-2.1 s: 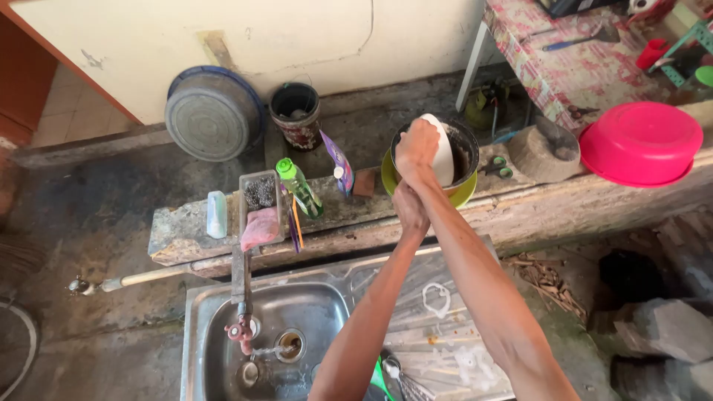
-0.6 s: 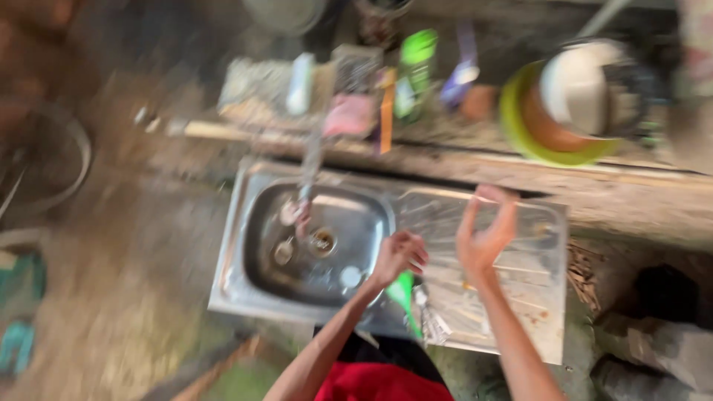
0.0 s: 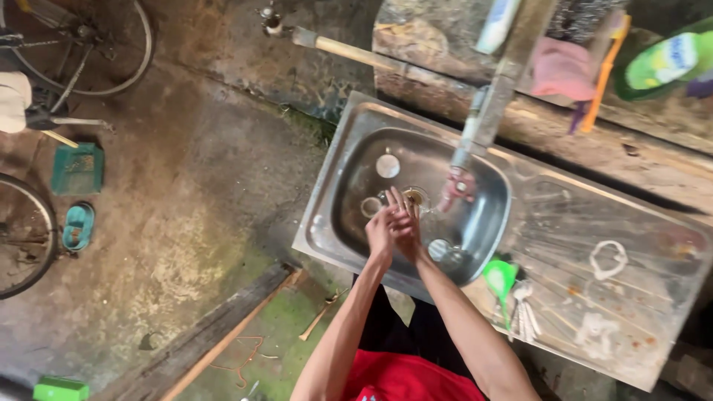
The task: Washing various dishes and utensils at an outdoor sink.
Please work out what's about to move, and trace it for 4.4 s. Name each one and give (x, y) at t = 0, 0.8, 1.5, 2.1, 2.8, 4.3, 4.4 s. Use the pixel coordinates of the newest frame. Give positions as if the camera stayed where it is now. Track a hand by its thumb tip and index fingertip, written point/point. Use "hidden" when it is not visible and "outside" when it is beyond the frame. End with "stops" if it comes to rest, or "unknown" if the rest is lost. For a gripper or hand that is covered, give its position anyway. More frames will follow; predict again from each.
clear glass mug: (371, 207) (426, 212) (429, 220) (428, 215) (423, 207) stops
left hand: (383, 209)/(400, 210) (405, 219)/(412, 226) (439, 217)/(434, 209) (420, 192)/(431, 198) (418, 194)/(435, 196) (413, 182)/(430, 182) (410, 179)/(430, 184)
right hand: (408, 208)/(394, 191) (410, 216)/(435, 210) (449, 224)/(440, 227) (440, 222)/(438, 212) (437, 206)/(426, 199) (427, 207)/(419, 198) (418, 215)/(429, 219)

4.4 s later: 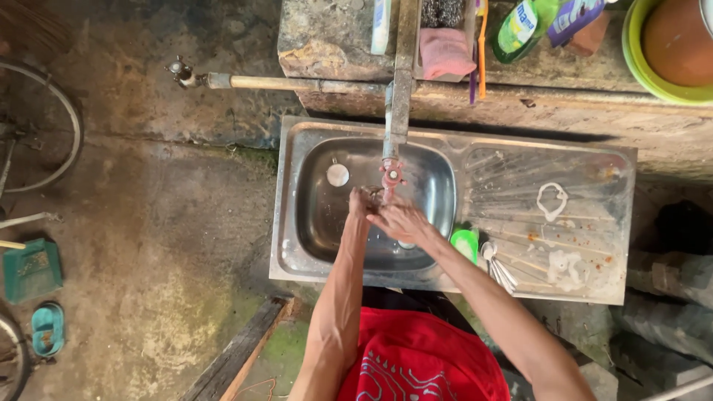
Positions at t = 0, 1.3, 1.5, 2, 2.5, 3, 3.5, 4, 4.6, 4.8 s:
clear glass mug: (374, 199) (394, 216) (390, 216) (370, 205) (379, 219) (411, 209) outside (654, 18) (640, 24) (640, 23)
left hand: (358, 185)/(377, 184) (393, 190)/(399, 187) (401, 197)/(392, 180) (363, 186)/(370, 189) (372, 197)/(384, 199) (385, 203)/(394, 205) (368, 218)/(372, 220) (367, 219)/(370, 220) (367, 226)/(369, 226) (367, 229)/(369, 228)
right hand: (367, 210)/(379, 212) (406, 190)/(403, 204) (395, 191)/(386, 194) (362, 218)/(377, 223) (381, 221)/(384, 219) (439, 196)/(432, 199) outside (685, 17)/outside (682, 13)/(671, 6) (682, 15)/(671, 9)

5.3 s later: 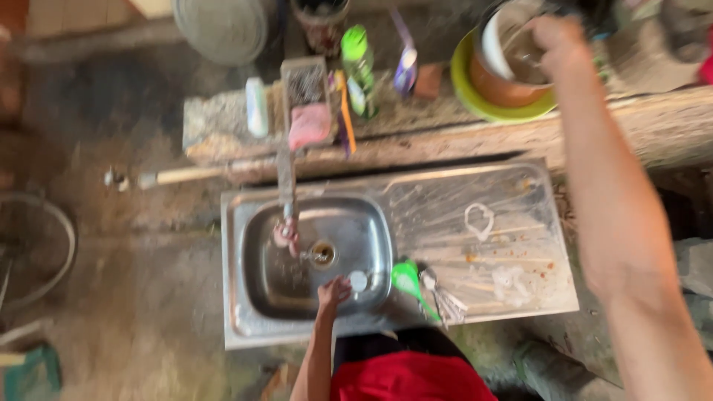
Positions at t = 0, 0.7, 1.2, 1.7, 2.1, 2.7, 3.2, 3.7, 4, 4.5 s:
clear glass mug: (356, 282) (356, 282) (367, 286) (330, 255) (332, 260) (336, 261) (334, 261) (330, 260) (342, 259) (335, 257)
left hand: (339, 275)/(344, 276) (338, 279)/(342, 278) (330, 235)/(340, 234) (325, 244)/(338, 239) (336, 245)/(344, 245) (337, 250)/(346, 250) (336, 252)/(325, 245) (318, 243)/(326, 241) (332, 248)/(336, 249) (326, 246)/(338, 241)
right hand: (531, 19)/(533, 16) (405, 156)/(410, 132) (376, 301)/(360, 276) (306, 262)/(328, 239) (315, 269)/(329, 256) (332, 255)/(332, 255) (362, 257)/(350, 255) (338, 251)/(327, 247) (330, 257)/(333, 264) (322, 250)/(319, 244)

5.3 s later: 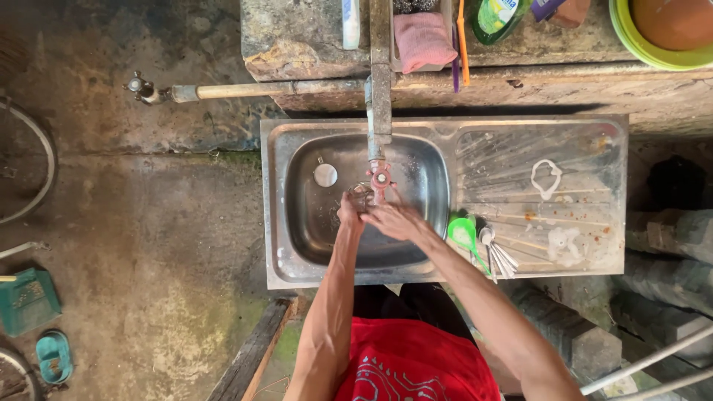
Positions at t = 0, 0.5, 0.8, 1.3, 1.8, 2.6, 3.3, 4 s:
clear glass mug: (363, 199) (368, 206) (383, 207) (377, 203) (367, 197) (386, 217) (573, 139) outside
left hand: (342, 191)/(355, 187) (358, 189)/(370, 190) (374, 195)/(382, 185) (384, 190)/(374, 179) (354, 185)/(366, 190) (375, 191)/(392, 193) (375, 216)/(380, 214) (362, 232)/(366, 230)
right hand: (366, 213)/(371, 216) (363, 209)/(362, 208) (390, 186)/(393, 203) (385, 185)/(376, 189) (364, 205)/(358, 200) (385, 201)/(385, 214) (590, 127)/(576, 130) outside

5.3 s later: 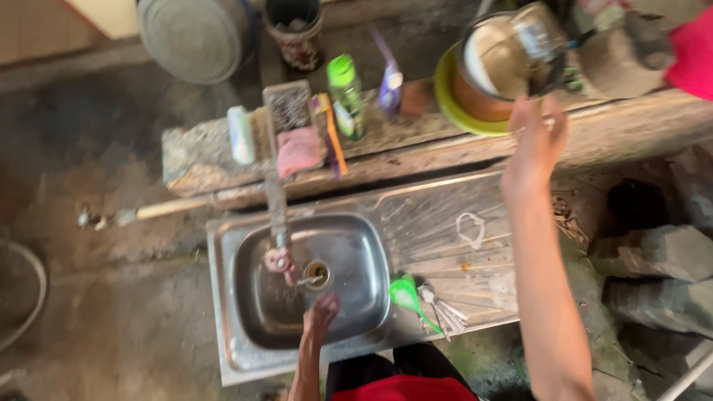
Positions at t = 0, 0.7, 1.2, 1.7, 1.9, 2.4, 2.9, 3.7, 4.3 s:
clear glass mug with whitish base: (273, 262) (273, 262) (276, 264) (315, 279) (309, 274) (295, 272) (307, 269) (308, 271) (319, 280)
left hand: (320, 297)/(327, 292) (290, 316)/(296, 311) (280, 318)/(288, 313) (321, 281)/(318, 284) (326, 270)/(319, 265) (307, 261)/(310, 261) (311, 263)/(323, 257) (316, 262)/(325, 260) (322, 264)/(330, 262)
right hand: (530, 105)/(547, 98) (293, 288)/(276, 271) (295, 279)/(290, 276) (344, 278)/(337, 280) (344, 276)/(336, 275) (338, 273)/(329, 281) (316, 273)/(314, 270) (313, 289)/(314, 278) (347, 266)/(341, 268)

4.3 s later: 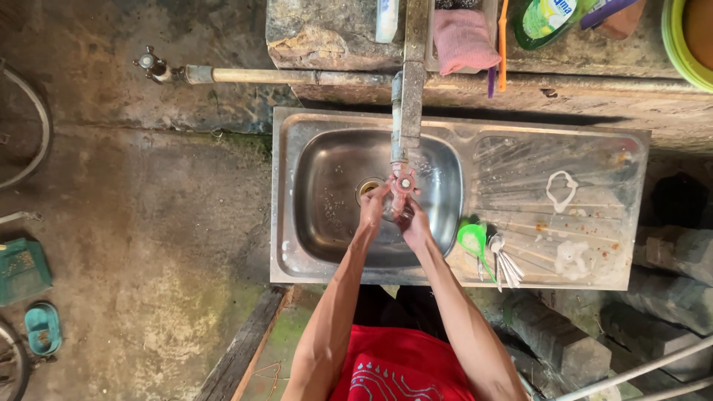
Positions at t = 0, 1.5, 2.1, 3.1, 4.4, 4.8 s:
clear glass mug with whitish base: (390, 206) (383, 188) (382, 188) (399, 192) (378, 186) (380, 189)
left hand: (386, 186)/(393, 186) (370, 181)/(382, 179) (365, 177)/(379, 173) (403, 177)/(390, 156) (370, 170)/(379, 175) (370, 174)/(379, 178)
right hand: (410, 196)/(403, 196) (388, 185)/(383, 176) (401, 171)/(389, 172) (409, 174)/(403, 172) (372, 182)/(366, 186) (373, 182)/(371, 192)

